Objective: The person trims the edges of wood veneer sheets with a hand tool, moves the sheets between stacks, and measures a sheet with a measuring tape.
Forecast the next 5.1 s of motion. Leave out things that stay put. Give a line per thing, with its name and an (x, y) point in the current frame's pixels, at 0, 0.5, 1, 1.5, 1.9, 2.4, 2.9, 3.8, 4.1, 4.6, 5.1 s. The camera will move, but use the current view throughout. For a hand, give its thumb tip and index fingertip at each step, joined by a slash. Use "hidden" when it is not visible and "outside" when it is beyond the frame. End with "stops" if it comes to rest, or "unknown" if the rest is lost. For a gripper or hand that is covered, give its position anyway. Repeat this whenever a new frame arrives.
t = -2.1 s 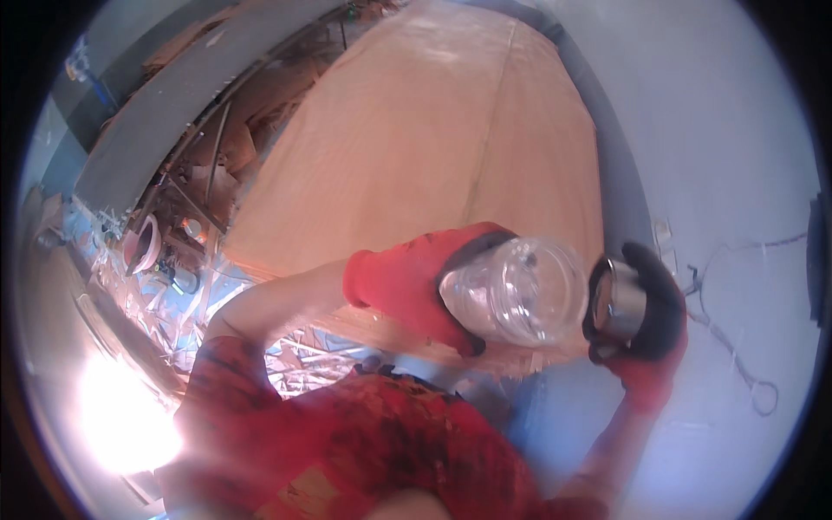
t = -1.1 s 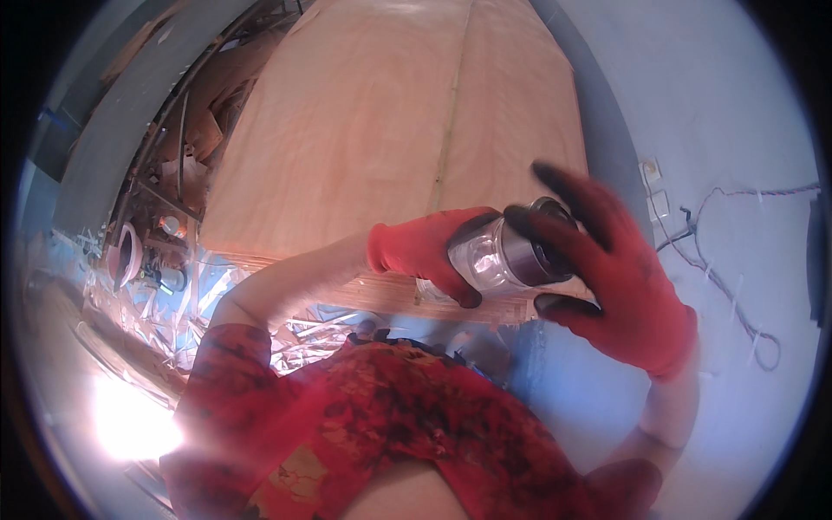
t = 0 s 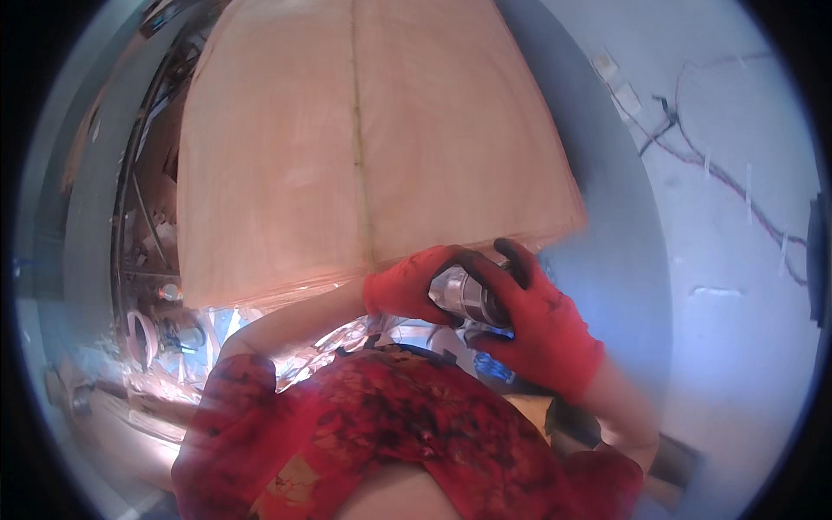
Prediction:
clear glass bottle: (458, 291) (514, 302) hidden hidden hidden hidden hidden hidden hidden hidden hidden
metal bottle lid: (494, 299) (527, 313) hidden hidden hidden hidden hidden hidden hidden hidden hidden
long thin bamboo stick: (356, 117) (356, 117) (356, 117) (356, 117) (356, 117) (342, 108) (305, 100) (255, 112) (255, 103) (213, 109) (245, 61)
left hand: (451, 325)/(475, 257) (450, 234)/(462, 202) (435, 239)/(443, 206) (439, 244)/(442, 214) (449, 242)/(454, 211) (256, 315)/(242, 299) (267, 435)/(266, 432) (147, 353)/(149, 349) (132, 287)/(132, 280) (164, 124)/(161, 112) (200, 88)/(200, 78)
right hand: (483, 334)/(478, 267) (516, 321)/(534, 300) (503, 300)/(517, 296) (498, 302)/(510, 299) (419, 320)/(415, 313) (366, 263)/(377, 229) (316, 237)/(321, 239) (261, 252)/(274, 248) (259, 264)/(273, 255) (208, 229)/(214, 227) (209, 204)/(215, 205)

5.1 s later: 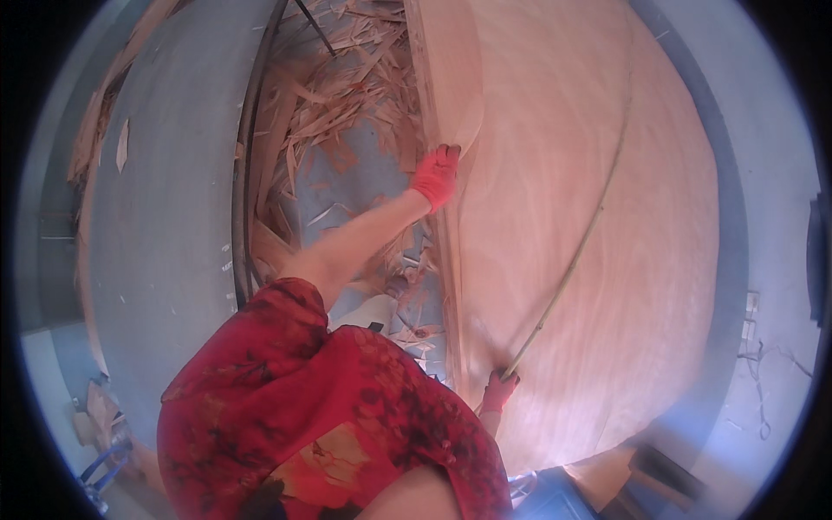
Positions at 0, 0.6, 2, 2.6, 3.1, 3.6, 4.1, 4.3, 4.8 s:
long thin bamboo stick: (598, 214) (581, 252) hidden hidden (80, 376) (73, 341) (70, 314) (70, 317) (85, 338)
narrow veneer strip: (476, 110) (366, 243) hidden hidden hidden hidden hidden hidden hidden
left hand: (457, 172)/(455, 150) (341, 289)/(335, 265) outside outside (155, 499)/(146, 494) (121, 456)/(113, 450) (90, 414)/(84, 408) (80, 402)/(74, 397) (68, 382)/(62, 377)
right hand: (495, 371)/(501, 371) (502, 365)/(515, 359) (240, 428)/(238, 418) (183, 440)/(179, 432) (159, 447)/(155, 440) (126, 414)/(123, 409) (106, 374)/(106, 370) (101, 371)/(102, 369) (104, 382)/(105, 378)

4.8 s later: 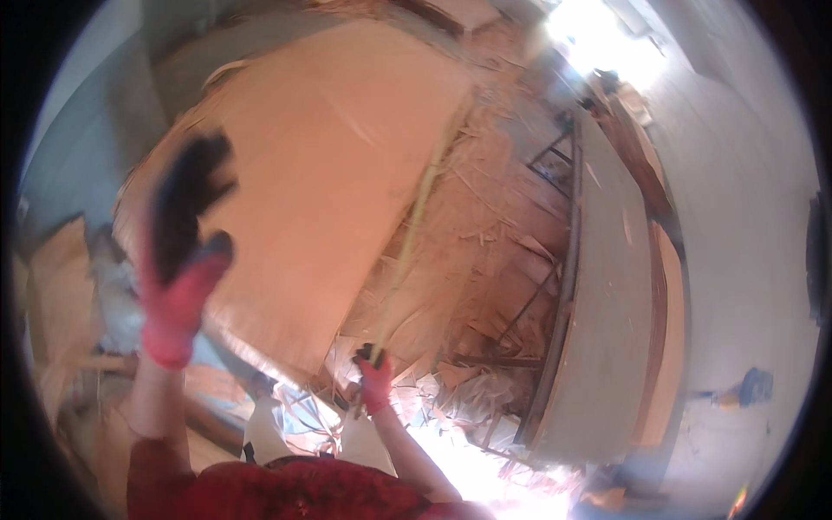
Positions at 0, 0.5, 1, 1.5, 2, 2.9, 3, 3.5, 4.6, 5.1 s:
long thin bamboo stick: (417, 214) (340, 241) (373, 231) (427, 171) (466, 82) (523, 73) (536, 78) (552, 68) (550, 67) (540, 67)
long flat hand tool: (494, 361) (494, 361) (500, 355) (481, 332) (621, 333) (619, 227) (605, 185) (647, 266) (642, 204) (640, 290)
left hand: (243, 243)/(231, 162) (357, 314)/(354, 301) (371, 322)/(364, 313) (408, 275)/(403, 265) (441, 174)/(442, 167) (499, 116)/(500, 113) (514, 117)/(515, 116) (520, 106)/(521, 105) (519, 104)/(518, 103) (513, 99)/(514, 98)
right hand: (364, 353)/(369, 343) (392, 371)/(388, 361) (497, 362)/(494, 359) (455, 386)/(446, 383) (589, 353)/(594, 358) (594, 244)/(602, 249) (584, 206)/(593, 206) (624, 283)/(629, 293) (617, 215)/(620, 222) (622, 299)/(625, 308)

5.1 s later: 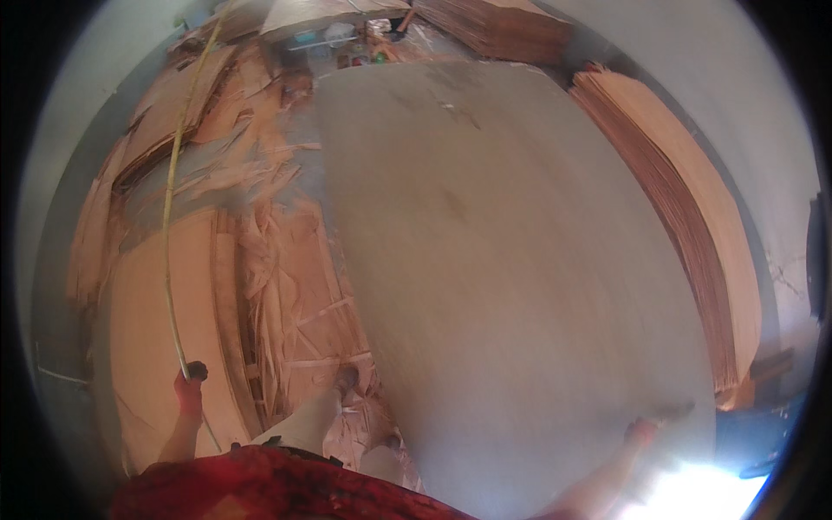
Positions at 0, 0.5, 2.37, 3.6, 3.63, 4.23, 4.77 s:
long thin bamboo stick: (166, 221) (165, 216) (192, 353) outside outside outside outside
long flat hand tool: (667, 415) (391, 128) (658, 500) outside outside outside outside
left hand: (197, 372)/(197, 363) (192, 379)/(195, 380) (245, 464)/(241, 454) outside outside outside unknown
right hand: (639, 421)/(650, 420) (390, 162)/(402, 150) (620, 518)/(631, 514) outside outside outside outside

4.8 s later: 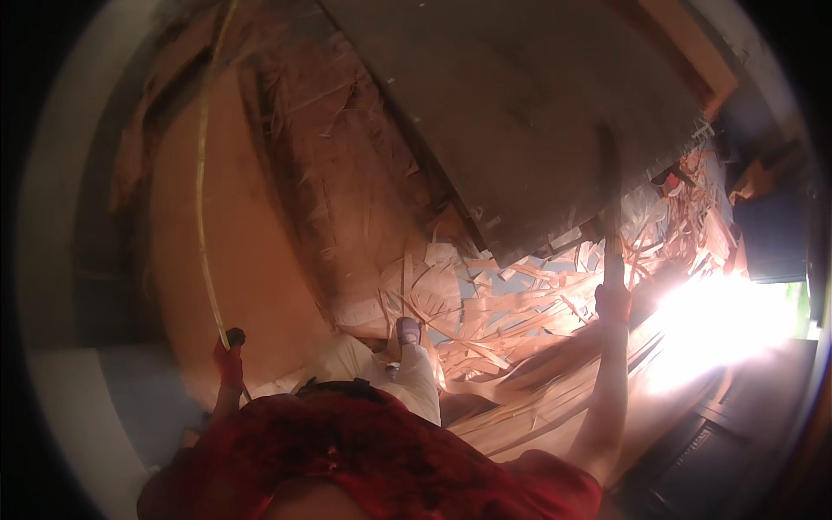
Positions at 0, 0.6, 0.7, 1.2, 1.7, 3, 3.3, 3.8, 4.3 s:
long thin bamboo stick: (200, 188) (276, 306) (274, 315) (264, 318) (261, 301) (130, 308) (163, 324) (177, 310) (200, 310)
long flat hand tool: (612, 214) (519, 265) (398, 282) (406, 200) (434, 171) hidden hidden hidden hidden
large thin veneer sheet: (221, 234) (221, 234) (221, 234) (221, 234) (221, 234) (221, 234) (221, 234) (221, 234) (203, 323)
left hand: (239, 339)/(237, 330) (301, 447)/(299, 439) (306, 460)/(303, 452) (315, 463)/(314, 456) (308, 450)/(309, 443) (179, 357)/(182, 350) (187, 380)/(191, 375) (219, 403)/(217, 406) (220, 397)/(218, 397)
right hand: (605, 290)/(621, 258) (511, 303)/(517, 274) (452, 331)/(456, 305) (395, 238)/(397, 233) (404, 172)/(404, 175) (215, 410)/(219, 402) (203, 378)/(205, 372) (231, 397)/(233, 398) (241, 406)/(246, 406)

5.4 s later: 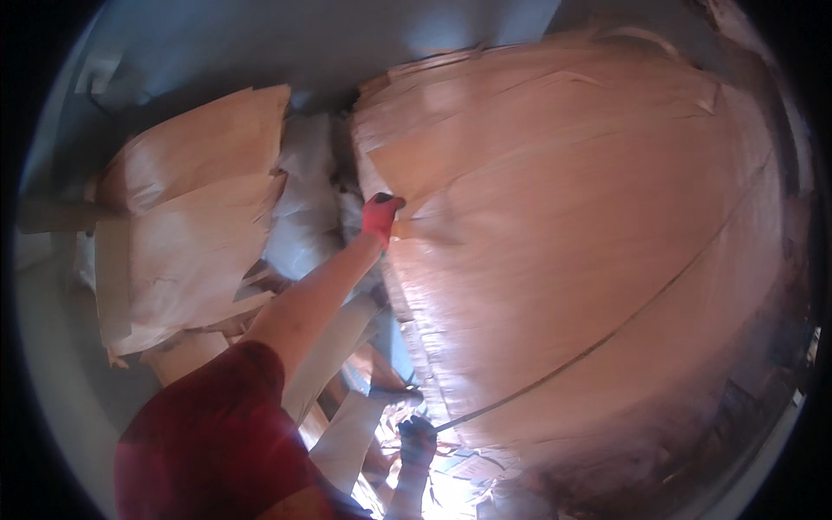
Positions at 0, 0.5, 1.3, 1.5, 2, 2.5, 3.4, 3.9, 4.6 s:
long thin bamboo stick: (618, 330) (642, 335) (624, 336) (644, 329) (639, 442) (531, 446) (447, 458) (445, 462) (447, 439)
large thin veneer sheet: (591, 266) (610, 275) (601, 281) (606, 275) (638, 294) (650, 333) (643, 346) (629, 361) (628, 344)
left hand: (395, 199)/(392, 199) (457, 313)/(465, 313) (426, 236)/(417, 205) (419, 233)/(417, 223) (461, 316)/(452, 304) (529, 392)/(522, 370) (579, 495)/(586, 480) (551, 496)/(556, 486) (530, 477)/(520, 464)
right hand: (415, 426)/(417, 418) (444, 438)/(441, 438) (435, 432)/(436, 425) (457, 439)/(461, 432) (424, 512)/(417, 512) (404, 514)/(399, 509) (424, 470)/(416, 468) (423, 473)/(419, 470) (434, 451)/(448, 439)

